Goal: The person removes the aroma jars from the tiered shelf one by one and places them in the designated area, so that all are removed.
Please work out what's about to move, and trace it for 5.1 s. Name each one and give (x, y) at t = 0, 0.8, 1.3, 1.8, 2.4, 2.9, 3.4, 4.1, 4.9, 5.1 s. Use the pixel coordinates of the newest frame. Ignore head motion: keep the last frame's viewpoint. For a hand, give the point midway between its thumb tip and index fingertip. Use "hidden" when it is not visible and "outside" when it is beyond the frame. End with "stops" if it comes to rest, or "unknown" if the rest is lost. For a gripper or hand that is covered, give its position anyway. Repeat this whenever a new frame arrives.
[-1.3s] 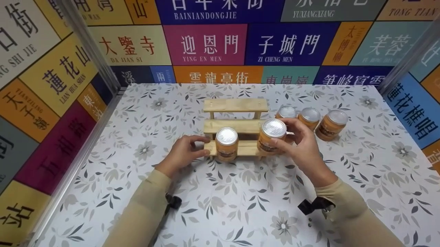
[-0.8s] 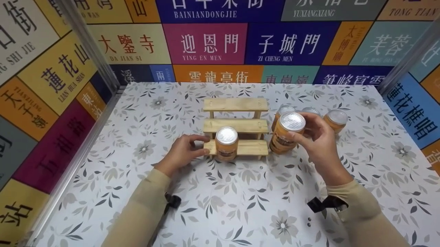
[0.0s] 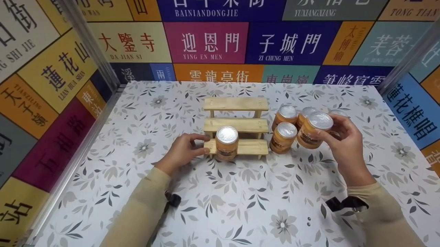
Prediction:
orange jar with silver lid: (314, 130) (309, 138) stops
orange jar with silver lid: (227, 143) (227, 143) (227, 143) (227, 143) (227, 143) (227, 143) (227, 143) (227, 143) (238, 142) (243, 142)
right hand: (324, 120) (319, 129) (316, 130) (320, 118) (287, 124) (256, 133) (237, 134) (233, 135) (244, 134) (249, 134)

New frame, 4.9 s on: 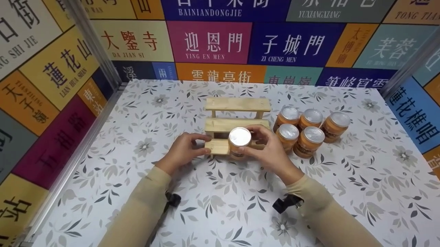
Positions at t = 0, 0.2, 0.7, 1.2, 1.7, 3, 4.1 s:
orange jar with silver lid: (239, 143) (244, 143) (254, 141) (267, 136) (288, 132) (333, 127) (345, 136)
right hand: (246, 135) (250, 135) (263, 133) (276, 127) (299, 122) (343, 117) (356, 127)

